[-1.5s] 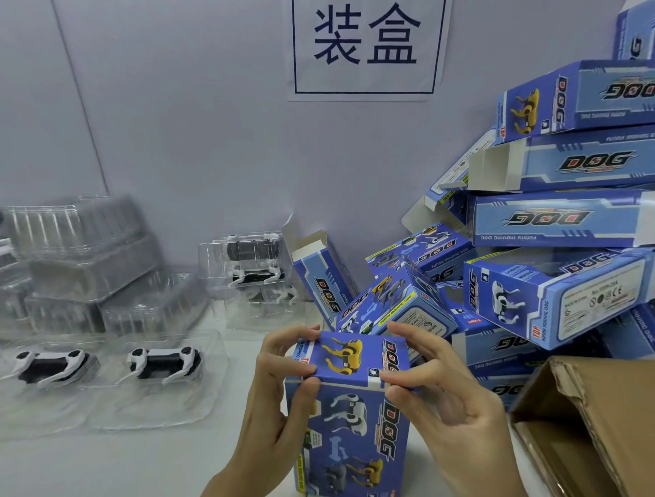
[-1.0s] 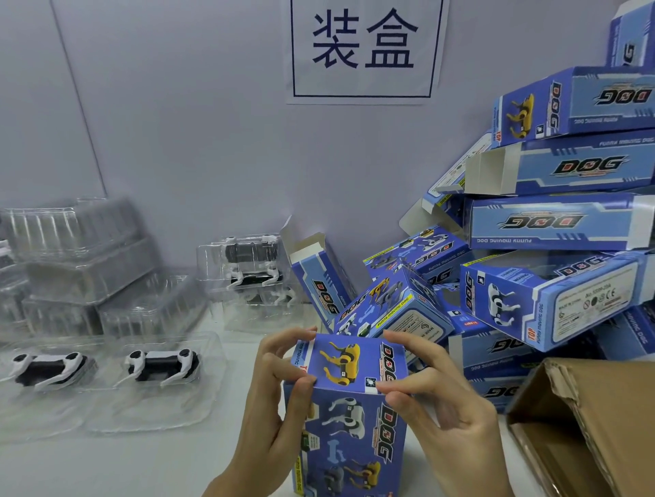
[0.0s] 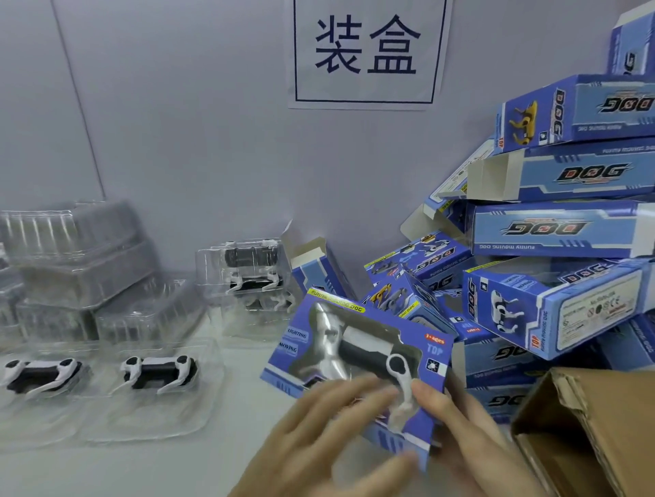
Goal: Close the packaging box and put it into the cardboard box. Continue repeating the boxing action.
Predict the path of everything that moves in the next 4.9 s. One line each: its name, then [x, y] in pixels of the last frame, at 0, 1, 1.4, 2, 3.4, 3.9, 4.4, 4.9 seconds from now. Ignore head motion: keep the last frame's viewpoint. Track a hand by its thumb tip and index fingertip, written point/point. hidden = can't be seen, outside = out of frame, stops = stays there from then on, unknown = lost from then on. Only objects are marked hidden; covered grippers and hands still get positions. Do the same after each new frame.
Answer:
blue DOG toy box: [358, 371] outside outside hidden hidden hidden hidden hidden
blue DOG toy box: [411, 305] [411, 305] [411, 305] [411, 305] [382, 326] [414, 324] [318, 372] [360, 385]
left hand: [396, 454]/[404, 407] [290, 344]/[321, 338] [288, 354]/[316, 353] [329, 389]/[327, 359] [344, 399]/[318, 341] [312, 372]/[215, 287] [306, 382]/[295, 334] [357, 405]/[317, 339]
right hand: [411, 398]/[398, 360] outside outside [381, 324]/[435, 271] [376, 421]/[409, 320] [435, 365]/[488, 302] [386, 377]/[359, 429] [380, 442]/[402, 344]

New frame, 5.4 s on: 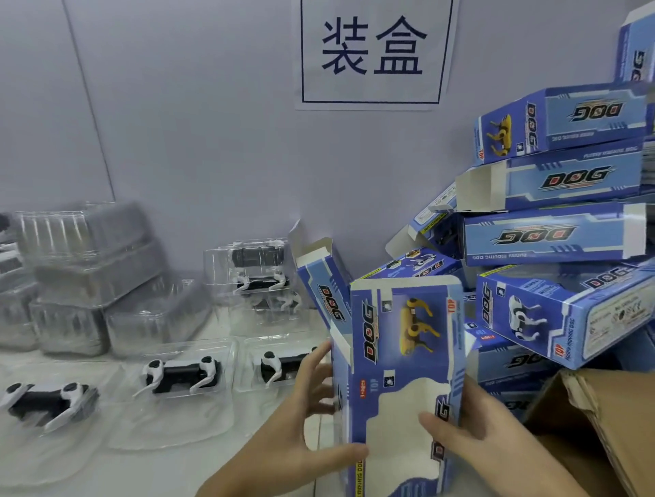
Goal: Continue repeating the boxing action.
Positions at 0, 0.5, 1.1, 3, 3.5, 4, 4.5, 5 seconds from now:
blue DOG toy box: [401, 395] [402, 411] [413, 400] [408, 402] [343, 369] [330, 390] [345, 394] [342, 399]
toy robot dog in clear plastic tray: [285, 367] [285, 367] [295, 366] hidden hidden [491, 245] [384, 251] [377, 259]
left hand: [368, 440]/[335, 335] [388, 446]/[374, 389] [311, 433]/[296, 367] unknown
right hand: [412, 418]/[416, 374] [412, 439]/[420, 366] [388, 443]/[439, 367] unknown

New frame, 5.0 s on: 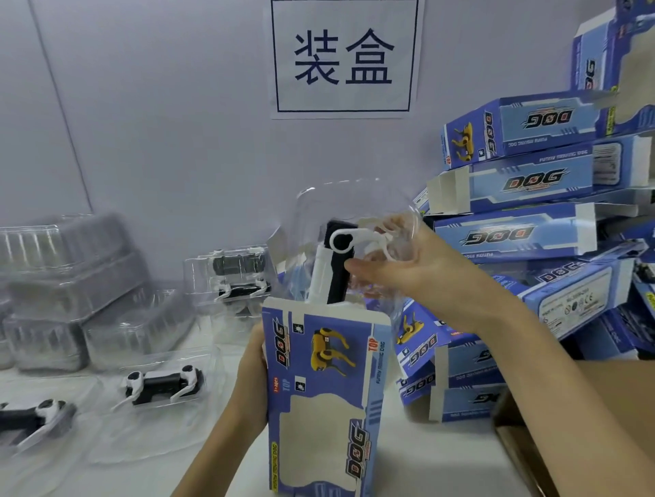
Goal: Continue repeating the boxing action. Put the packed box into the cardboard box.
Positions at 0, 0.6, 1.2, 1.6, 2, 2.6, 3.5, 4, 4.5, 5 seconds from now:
blue DOG toy box: [325, 402] [318, 398] [327, 393] [326, 392] [328, 394] [328, 393] [330, 392] [339, 387] [360, 394] [350, 419]
toy robot dog in clear plastic tray: [340, 264] [313, 273] [313, 266] [307, 264] [323, 268] [325, 278] [324, 430] [333, 419] [352, 339] [352, 354]
left hand: [266, 325]/[306, 334] [289, 309]/[264, 262] [292, 309]/[265, 259] [290, 304]/[261, 258] [295, 307]/[275, 262] [288, 312]/[296, 317] [282, 321]/[308, 328] [314, 353]/[308, 322] [326, 366]/[320, 315] [344, 365]/[279, 294]
right hand: [346, 268]/[364, 231] [315, 279]/[338, 246] [359, 345]/[360, 319] [358, 345]/[362, 323] [360, 354]/[363, 352] [354, 360]/[384, 291] [365, 350]/[366, 352] [364, 355]/[377, 306] [335, 389]/[390, 307] [372, 383]/[386, 317]

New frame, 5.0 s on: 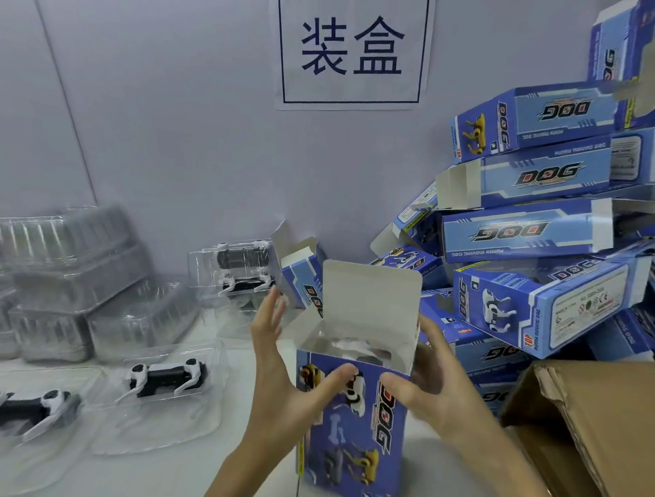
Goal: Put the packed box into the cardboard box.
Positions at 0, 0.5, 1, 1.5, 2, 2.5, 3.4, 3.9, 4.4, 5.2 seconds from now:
blue DOG toy box: [353, 415] [367, 418] [363, 414] [358, 413] [359, 413] [361, 415] [364, 408] stops
left hand: [350, 362]/[284, 289] [369, 368]/[336, 312] [357, 374]/[338, 313] [346, 363]/[318, 310] [346, 360]/[336, 338] [344, 356]/[339, 356] [335, 350]/[344, 343] [336, 347]/[339, 347] [351, 363]/[340, 352] [354, 375]/[322, 311]
right hand: [379, 381]/[393, 314] [400, 367]/[418, 322] [395, 374]/[415, 327] [385, 373]/[397, 335] [387, 371]/[393, 339] [393, 371]/[393, 361] [449, 357]/[415, 346] [388, 355]/[384, 348] [390, 370]/[385, 354] [402, 358]/[389, 352]

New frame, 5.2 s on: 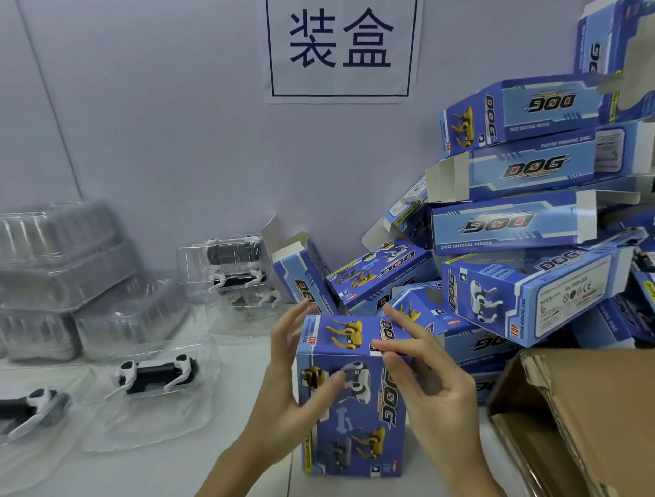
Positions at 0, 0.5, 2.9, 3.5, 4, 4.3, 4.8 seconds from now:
blue DOG toy box: [351, 398] [321, 352] hidden hidden hidden hidden hidden
blue DOG toy box: [305, 277] [305, 277] [305, 277] [305, 277] [288, 267] [289, 259] [326, 291]
left hand: [343, 367]/[311, 304] [357, 386]/[379, 346] [300, 334]/[327, 348] [313, 363]/[318, 361] [301, 367]/[302, 364] [293, 362]/[291, 359] [250, 323]/[270, 323]
right hand: [390, 348]/[377, 343] [406, 331]/[398, 322] unknown

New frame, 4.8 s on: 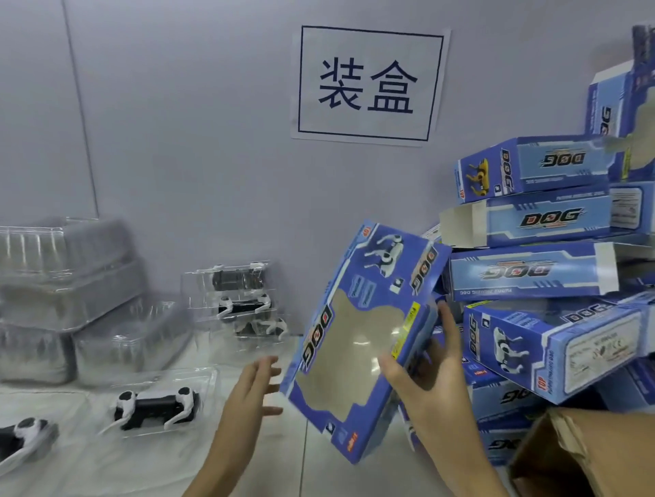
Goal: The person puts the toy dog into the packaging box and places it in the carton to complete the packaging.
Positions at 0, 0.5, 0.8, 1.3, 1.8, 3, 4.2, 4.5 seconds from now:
blue DOG toy box: [363, 338] [354, 404] [339, 397] [332, 397] [338, 397] [348, 414] [369, 418] [374, 423]
toy robot dog in clear plastic tray: [156, 408] [156, 408] [156, 408] [156, 408] [156, 408] [160, 402] [237, 406] [217, 341]
left hand: [261, 358]/[280, 359] [350, 403]/[323, 345] [305, 358]/[290, 341] [287, 384]/[283, 357] [309, 378]/[284, 347] [229, 405]/[201, 366] [229, 382]/[204, 379] [201, 327]/[172, 325]
right hand: [379, 360]/[434, 297] [375, 426]/[404, 352] [353, 464]/[382, 369] [399, 416]/[388, 385] [354, 467]/[380, 389] [363, 468]/[386, 401] [386, 459]/[394, 399] [455, 377]/[421, 363]

